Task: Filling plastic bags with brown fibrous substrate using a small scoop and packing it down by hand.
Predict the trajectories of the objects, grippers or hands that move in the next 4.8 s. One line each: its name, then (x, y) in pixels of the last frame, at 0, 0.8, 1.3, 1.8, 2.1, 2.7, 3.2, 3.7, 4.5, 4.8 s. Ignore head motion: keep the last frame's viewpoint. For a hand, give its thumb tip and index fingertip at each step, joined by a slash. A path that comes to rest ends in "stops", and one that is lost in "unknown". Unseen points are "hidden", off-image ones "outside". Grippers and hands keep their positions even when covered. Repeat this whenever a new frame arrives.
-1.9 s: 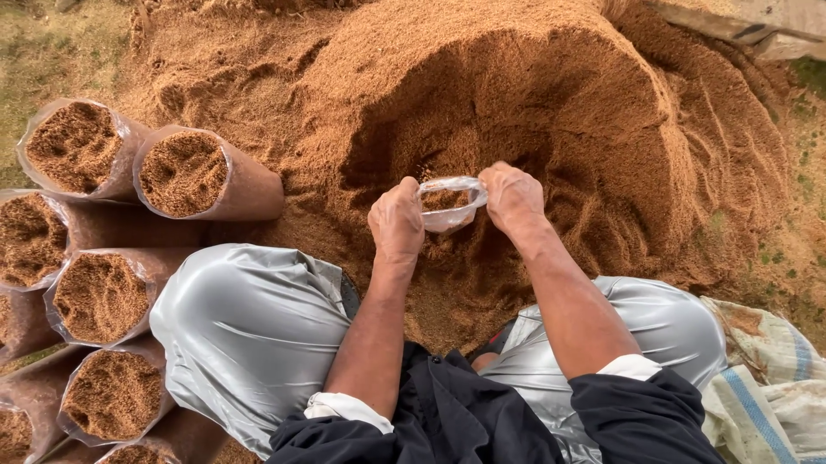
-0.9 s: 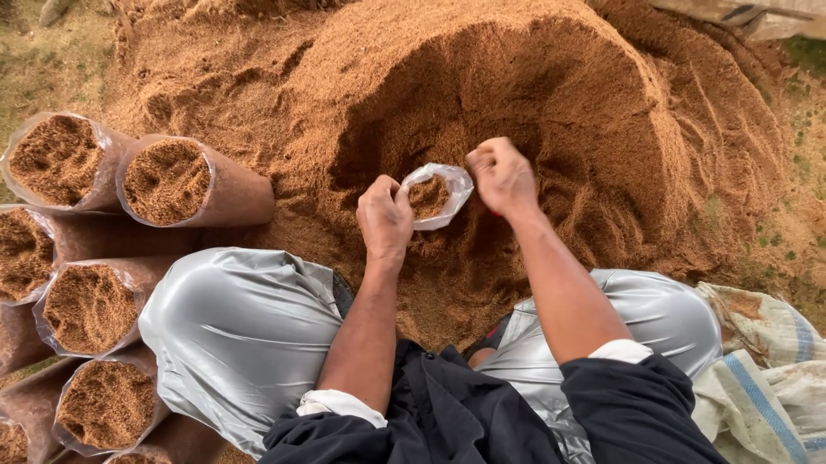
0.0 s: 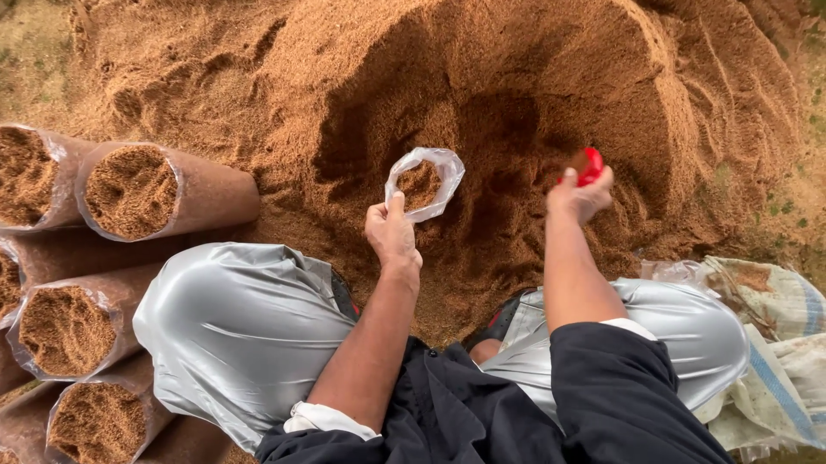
clear plastic bag of substrate: (423, 184) (425, 181) (435, 174) (444, 160) (442, 156) (427, 158) (424, 160) (421, 159) (428, 161) (427, 175)
small red plastic scoop: (585, 169) (518, 139) (520, 146) (518, 120) (506, 106) (446, 129) (562, 144) (529, 113) (504, 105) (464, 129)
left hand: (398, 196)/(395, 206) (404, 192)/(400, 198) (406, 183)/(407, 186) (417, 167)/(421, 171) (418, 159)/(423, 163) (405, 153)/(411, 160) (394, 160)/(399, 163) (391, 160)/(399, 165) (400, 157)/(404, 161) (403, 154)/(407, 158)
right hand: (571, 168)/(600, 163) (509, 155)/(534, 128) (507, 156)/(532, 145) (514, 132)/(519, 120) (505, 124)/(515, 97) (455, 159)/(460, 111) (548, 147)/(580, 142) (510, 122)/(541, 113) (502, 125)/(509, 107) (467, 148)/(479, 109)

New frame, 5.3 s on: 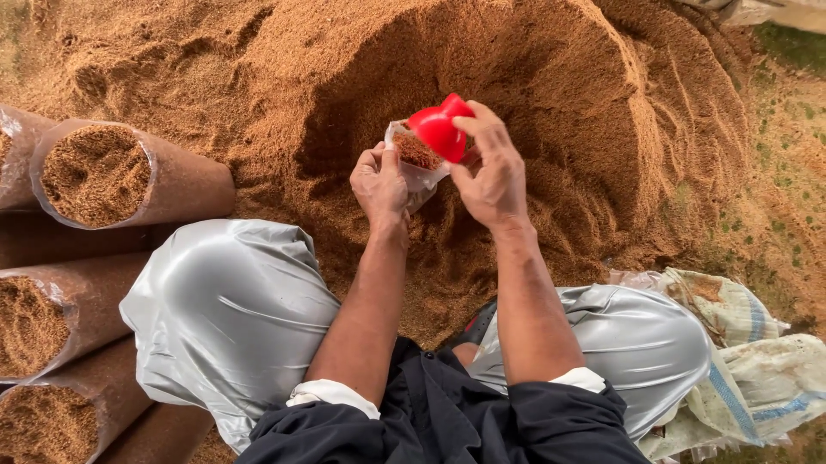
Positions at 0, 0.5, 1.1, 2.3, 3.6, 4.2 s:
small red plastic scoop: (441, 128) (499, 178) (480, 163) (423, 145) (478, 183) (478, 183)
left hand: (394, 150)/(398, 153) (388, 154)/(392, 157) (390, 152)/(395, 157) (388, 152)/(393, 157) (384, 161)/(387, 165) (387, 168)/(394, 173)
right hand: (450, 155)/(458, 119) (488, 186)/(510, 175) (480, 173)/(486, 165) (431, 174)/(429, 140) (437, 187)/(426, 189) (429, 207)/(398, 183)

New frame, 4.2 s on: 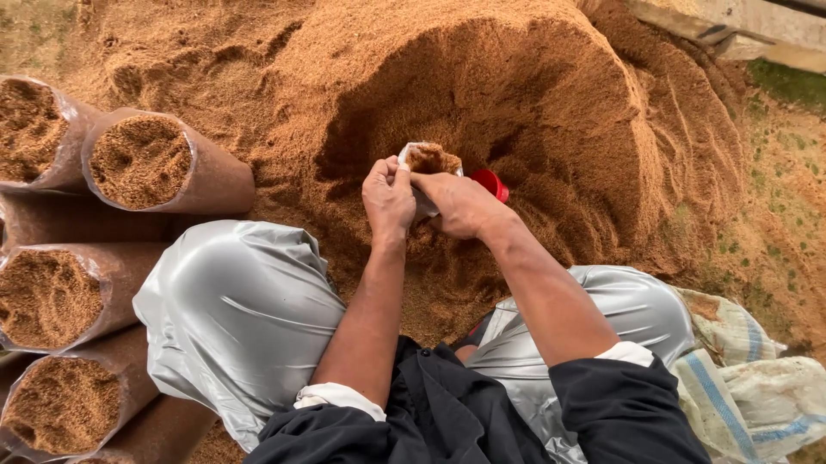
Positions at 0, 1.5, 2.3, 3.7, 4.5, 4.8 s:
left hand: (405, 169)/(411, 174) (404, 185)/(406, 195) (407, 188)/(409, 193) (402, 199)/(403, 203) (403, 199)/(407, 199) (394, 190)/(402, 193)
right hand: (442, 208)/(414, 183) (415, 206)/(418, 205) (417, 197)/(421, 194) (439, 222)/(417, 202) (430, 221)/(416, 194) (453, 206)/(440, 189)

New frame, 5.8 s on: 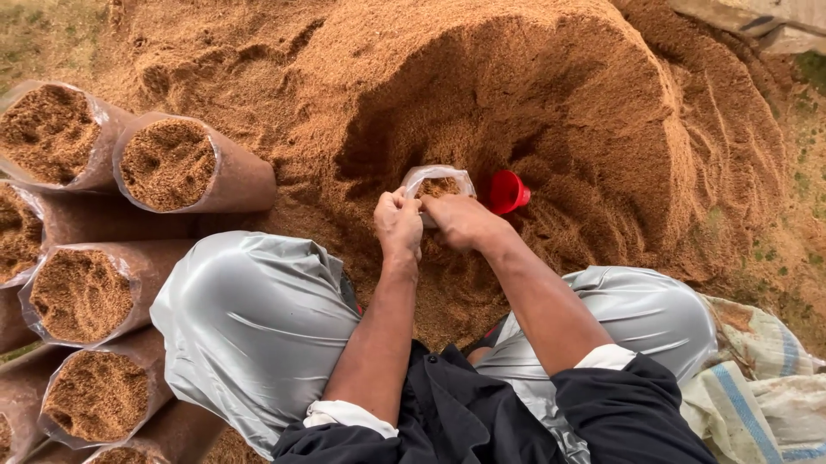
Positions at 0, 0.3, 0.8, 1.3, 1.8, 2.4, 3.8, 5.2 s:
left hand: (415, 201)/(411, 209) (413, 200)/(410, 207) (410, 198)/(411, 200) (409, 177)/(398, 176) (413, 207)/(408, 212) (410, 204)/(406, 208) (417, 193)/(411, 190) (401, 198)/(396, 191)
right hand: (440, 236)/(432, 217) (437, 223)/(427, 213) (439, 222)/(428, 190) (446, 200)/(450, 209) (447, 228)/(429, 213) (448, 234)/(436, 221) (466, 205)/(465, 197) (442, 193)/(462, 162)

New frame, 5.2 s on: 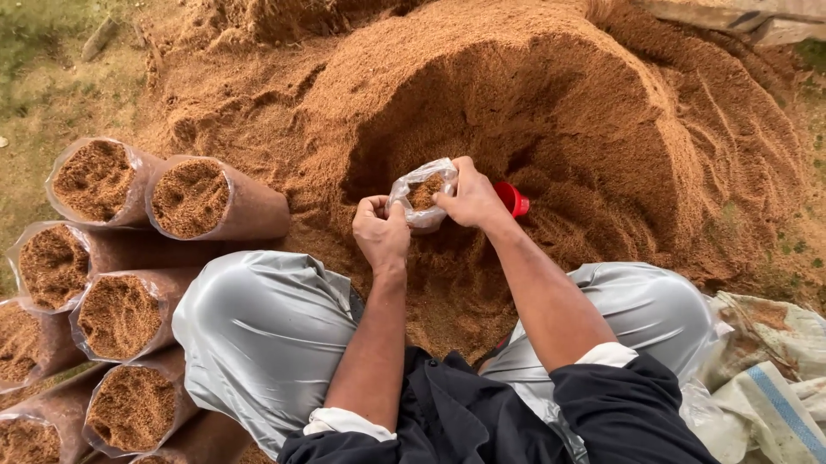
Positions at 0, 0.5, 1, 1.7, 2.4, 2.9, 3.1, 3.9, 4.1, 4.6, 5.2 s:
clear plastic bag of substrate: (425, 195) (428, 190) (425, 184) (425, 184) (425, 184) (425, 184) (425, 184) (429, 181) (435, 176) (445, 165) (431, 169)
small red plastic scoop: (511, 200) (511, 200) (500, 201) (568, 114) (529, 109) (477, 132) (470, 156) (516, 179) (521, 168) (537, 136) (469, 137)
left hand: (394, 206)/(390, 201) (399, 194)/(398, 197) (379, 179)/(389, 186) (369, 184)/(381, 188) (365, 190)/(390, 190) (359, 192)/(390, 189) (358, 191)/(395, 184) (391, 176)/(400, 186) (416, 172)/(403, 191) (438, 168)/(432, 178) (441, 165)/(438, 173)
right hand: (433, 200)/(450, 171) (484, 164)/(488, 167) (503, 200)/(521, 196) (546, 118)/(587, 101) (521, 128)/(546, 97) (488, 152)/(487, 117) (486, 174)/(480, 136) (512, 181)/(526, 180) (522, 169)/(523, 168) (545, 140)/(537, 141) (458, 151)/(482, 119)

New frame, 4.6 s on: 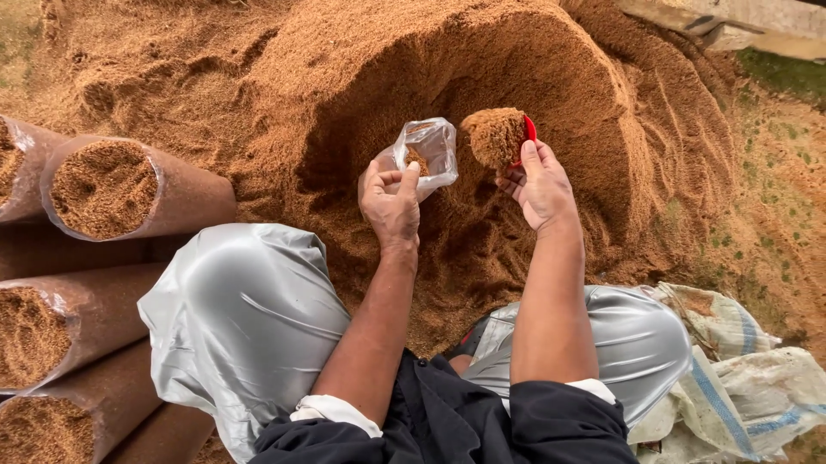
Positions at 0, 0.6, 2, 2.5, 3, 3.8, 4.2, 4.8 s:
clear plastic bag of substrate: (419, 157) (403, 160) (430, 148) (424, 149) (420, 150) (405, 168) stops
small red plastic scoop: (521, 135) (452, 137) (507, 151) (481, 128) (486, 124) (527, 203) stops
left hand: (415, 166)/(406, 174) (417, 161)/(413, 168) (421, 164)/(418, 166) (423, 161)/(420, 161) (406, 167)/(403, 169) (384, 182)/(387, 199) (376, 180)/(383, 197) (368, 180)/(376, 197)
right hand: (529, 141)/(519, 140) (439, 151)/(467, 117) (518, 153)/(516, 152) (489, 134)/(499, 120) (472, 147)/(513, 118) (441, 168)/(438, 171) (429, 206)/(397, 166) (407, 220)/(397, 199)

